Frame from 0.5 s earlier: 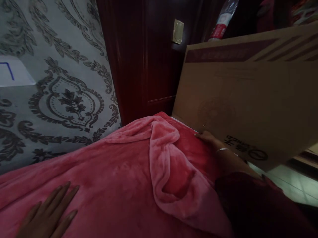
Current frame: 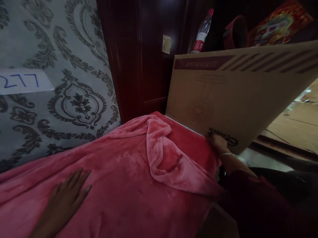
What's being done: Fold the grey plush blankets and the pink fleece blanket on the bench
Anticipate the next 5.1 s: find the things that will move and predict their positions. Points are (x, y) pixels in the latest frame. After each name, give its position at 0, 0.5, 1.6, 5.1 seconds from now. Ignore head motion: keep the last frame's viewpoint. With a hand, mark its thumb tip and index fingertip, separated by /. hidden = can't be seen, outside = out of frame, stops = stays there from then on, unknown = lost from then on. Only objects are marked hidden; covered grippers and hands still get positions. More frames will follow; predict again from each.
pink fleece blanket: (97, 182) (98, 180) hidden outside
left hand: (86, 188)/(88, 173) (86, 185)/(89, 171) outside unknown
right hand: (208, 139)/(211, 141) (220, 142)/(219, 140) unknown

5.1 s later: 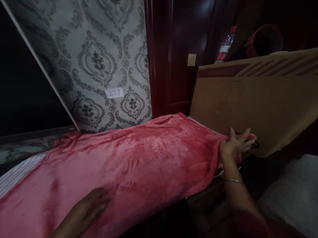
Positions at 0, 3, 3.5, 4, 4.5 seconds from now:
pink fleece blanket: (129, 164) (147, 156) (135, 165) (130, 163) (129, 163)
left hand: (104, 199)/(109, 186) (129, 175)/(129, 162) (105, 172)/(109, 166) (30, 187)/(27, 182) (23, 179)/(30, 170)

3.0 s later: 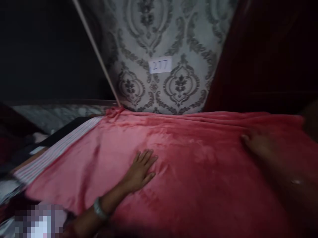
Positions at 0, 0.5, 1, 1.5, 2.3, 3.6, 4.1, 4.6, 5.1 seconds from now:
pink fleece blanket: (181, 162) (162, 163) (157, 158) (157, 157) (164, 161) (163, 160) (158, 159) stops
left hand: (153, 173)/(157, 158) (131, 158)/(136, 152) (86, 140)/(86, 135) (83, 133)/(88, 127) (119, 140)/(122, 136) (120, 136)/(122, 138) (112, 142)/(111, 143) (113, 143)/(112, 145) (108, 136)/(109, 138)

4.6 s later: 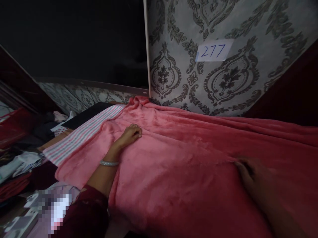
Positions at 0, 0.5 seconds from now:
left hand: (141, 134)/(139, 136) (139, 126)/(139, 128)

